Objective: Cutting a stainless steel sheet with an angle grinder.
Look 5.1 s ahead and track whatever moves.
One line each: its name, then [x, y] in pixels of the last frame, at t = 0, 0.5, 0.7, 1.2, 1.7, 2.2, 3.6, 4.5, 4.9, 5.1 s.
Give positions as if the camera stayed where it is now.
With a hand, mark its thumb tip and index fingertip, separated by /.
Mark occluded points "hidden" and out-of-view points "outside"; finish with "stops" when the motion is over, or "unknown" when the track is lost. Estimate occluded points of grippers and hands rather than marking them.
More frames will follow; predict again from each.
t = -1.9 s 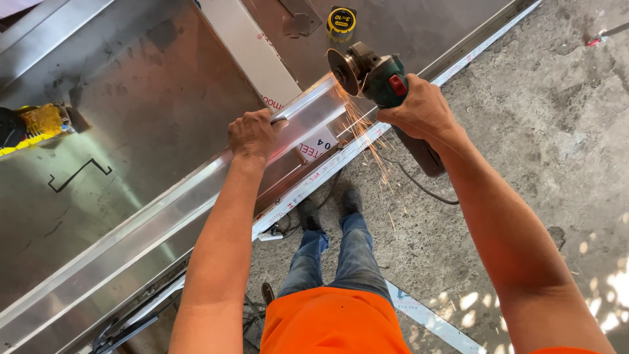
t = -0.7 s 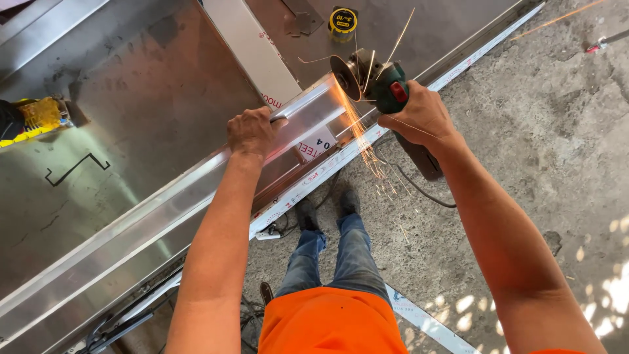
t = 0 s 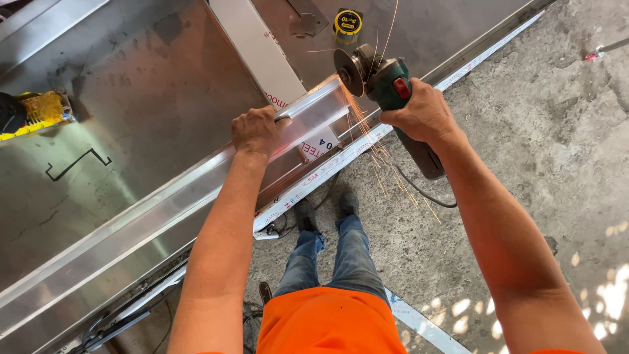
green corded angle grinder: [395, 98] [395, 97] [395, 97] [417, 98] [413, 120] [369, 133] [383, 138] [382, 133] [402, 127] [419, 114]
long stainless steel channel: [172, 211] [172, 211] [172, 212] [184, 207] [173, 211] [138, 212] [179, 232] [179, 230] [181, 224] [184, 223]
left hand: [291, 121]/[272, 122] [291, 121]/[273, 122] [290, 121]/[272, 122] [295, 123]/[274, 122] [272, 157]/[246, 147] [242, 165]/[206, 148] [286, 153]/[259, 151] stops
right hand: [386, 119]/[399, 99] [385, 118]/[400, 99] [386, 118]/[400, 99] [405, 122]/[419, 99] [408, 143]/[414, 117] [369, 157]/[379, 130] [370, 158]/[390, 133] [370, 155]/[392, 135] [390, 152]/[410, 127] [409, 142]/[423, 110]

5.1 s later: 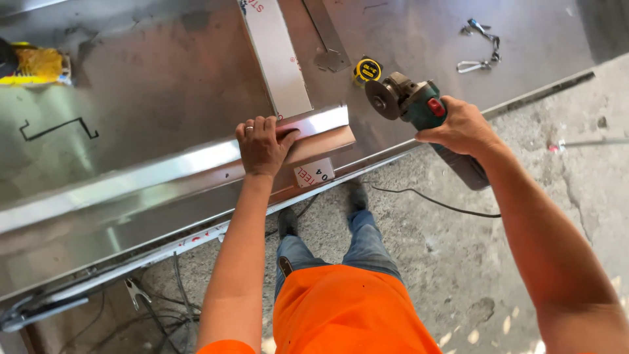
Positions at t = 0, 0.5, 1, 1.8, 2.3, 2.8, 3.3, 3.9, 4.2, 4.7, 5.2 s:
green corded angle grinder: [429, 116] [344, 100] [303, 78] [298, 75] [298, 74] [297, 75] [299, 75] [299, 76] [299, 78] [298, 75] [354, 86]
long stainless steel channel: [172, 179] [111, 172] [91, 153] [90, 151] [87, 152] [86, 153] [85, 151] [79, 151] [79, 152] [78, 152] [70, 161]
left hand: [296, 133]/[272, 121] [219, 138]/[186, 118] [200, 125]/[169, 105] [199, 123]/[169, 103] [199, 123]/[169, 103] [198, 122]/[167, 102] [198, 121]/[166, 101] [197, 121]/[166, 102] [196, 122]/[164, 102] [196, 121]/[164, 101] [197, 127]/[165, 107]
right hand: [419, 137]/[430, 115] [352, 125]/[354, 97] [314, 102]/[312, 72] [312, 99]/[311, 69] [313, 99]/[313, 67] [310, 102]/[309, 66] [311, 99]/[310, 65] [313, 102]/[311, 68] [315, 103]/[313, 71] [313, 97]/[311, 68] [348, 58]/[351, 83]

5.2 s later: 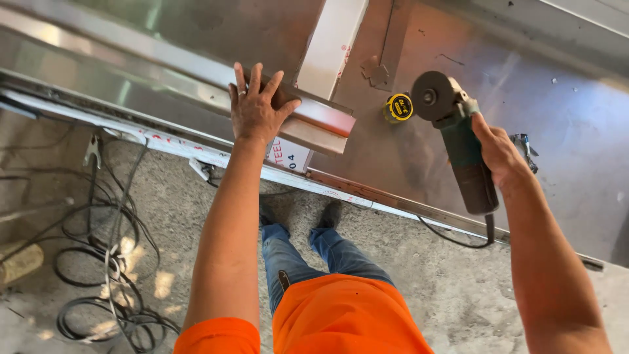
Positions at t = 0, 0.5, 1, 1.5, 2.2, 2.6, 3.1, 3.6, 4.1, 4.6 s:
green corded angle grinder: [460, 143] [464, 144] [488, 196] [478, 234] [452, 233] [451, 186] [446, 177] [444, 177] [446, 175] [446, 209]
long stainless steel channel: [175, 77] [175, 76] [208, 113] [207, 123] [222, 144] [229, 153] [230, 152] [228, 153] [227, 154] [231, 149]
left hand: [301, 106]/[281, 73] [298, 111]/[277, 79] [322, 130]/[316, 126] [315, 148]/[328, 129] [336, 181]/[341, 119] [347, 175]/[350, 129] [344, 175]/[347, 129] [343, 175]/[346, 128] [344, 173]/[345, 129] [345, 171]/[343, 119]
right hand: [473, 117]/[455, 138] [495, 131]/[452, 135] [492, 196]/[477, 186] [496, 241]/[475, 222] [465, 216]/[462, 207] [427, 186]/[470, 178] [424, 182]/[466, 170] [423, 185]/[466, 168] [428, 183]/[468, 165] [425, 210]/[463, 207]

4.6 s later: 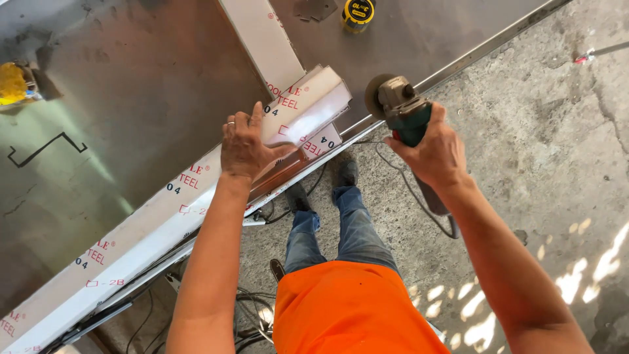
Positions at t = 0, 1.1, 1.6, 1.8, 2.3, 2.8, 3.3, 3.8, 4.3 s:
green corded angle grinder: [411, 126] [394, 111] [402, 107] [416, 133] [403, 152] [405, 158] [424, 180] [456, 179] [473, 165]
long stainless steel channel: [175, 211] [185, 210] [184, 211] [187, 210] [198, 203] [193, 206] [176, 216] [129, 247] [61, 253]
left hand: [295, 151]/[257, 106] [269, 172]/[260, 115] [270, 172]/[261, 117] [279, 172]/[262, 118] [303, 168]/[265, 114] [291, 168]/[266, 113] [289, 169]/[268, 112] [263, 184]/[265, 120] [244, 198]/[253, 137]
right hand: [390, 141]/[430, 110] [376, 131]/[412, 88] [379, 126]/[419, 85] [393, 146]/[431, 111] [379, 166]/[413, 131] [382, 169]/[414, 133] [409, 172]/[428, 142] [463, 168]/[445, 162] [483, 155]/[463, 152]

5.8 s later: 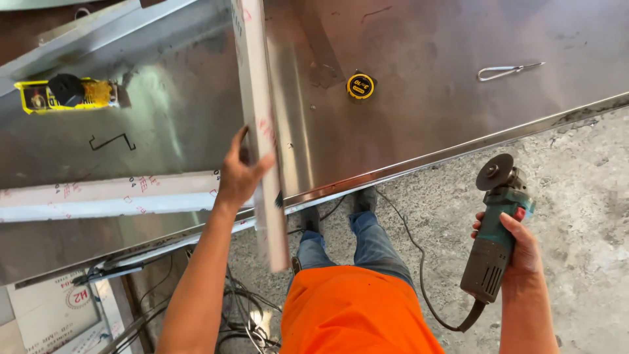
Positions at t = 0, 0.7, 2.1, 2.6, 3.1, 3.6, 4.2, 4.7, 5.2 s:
green corded angle grinder: [497, 228] [494, 222] [473, 279] [449, 284] [441, 261] [440, 252] stops
short film-covered steel channel: [261, 128] [271, 159] [349, 131] [361, 136] stops
left hand: [271, 158]/[246, 128] [253, 183]/[257, 145] [376, 179]/[412, 150] [396, 174]/[432, 139] [402, 168]/[435, 134] stops
right hand: [504, 216]/[488, 210] [504, 216]/[483, 205] [488, 267]/[474, 255] [471, 267]/[453, 258] [467, 244]/[439, 241] [467, 236]/[437, 232] [464, 236]/[433, 234] [468, 235]/[435, 231] [468, 233]/[436, 228]

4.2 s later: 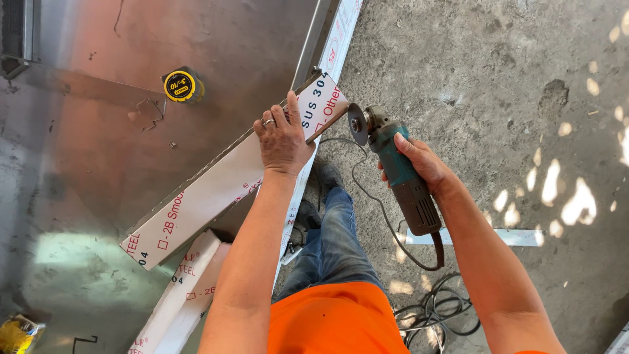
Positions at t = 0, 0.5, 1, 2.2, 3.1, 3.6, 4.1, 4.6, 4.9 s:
green corded angle grinder: [399, 165] [400, 163] [400, 161] [395, 160] [399, 168] [407, 181] [403, 192] stops
short film-covered steel channel: [234, 171] [234, 172] [233, 172] [235, 170] [233, 172] [215, 177] stops
left hand: [307, 137]/[287, 92] [307, 137]/[287, 92] [306, 138]/[286, 91] [304, 136]/[285, 89] [306, 139]/[285, 94] [297, 178]/[303, 141] stops
right hand: [400, 135]/[385, 151] [402, 130]/[383, 148] [400, 129]/[382, 144] [393, 130]/[380, 145] [396, 140]/[385, 151] [399, 152]/[388, 159] [393, 165]/[383, 170] stops

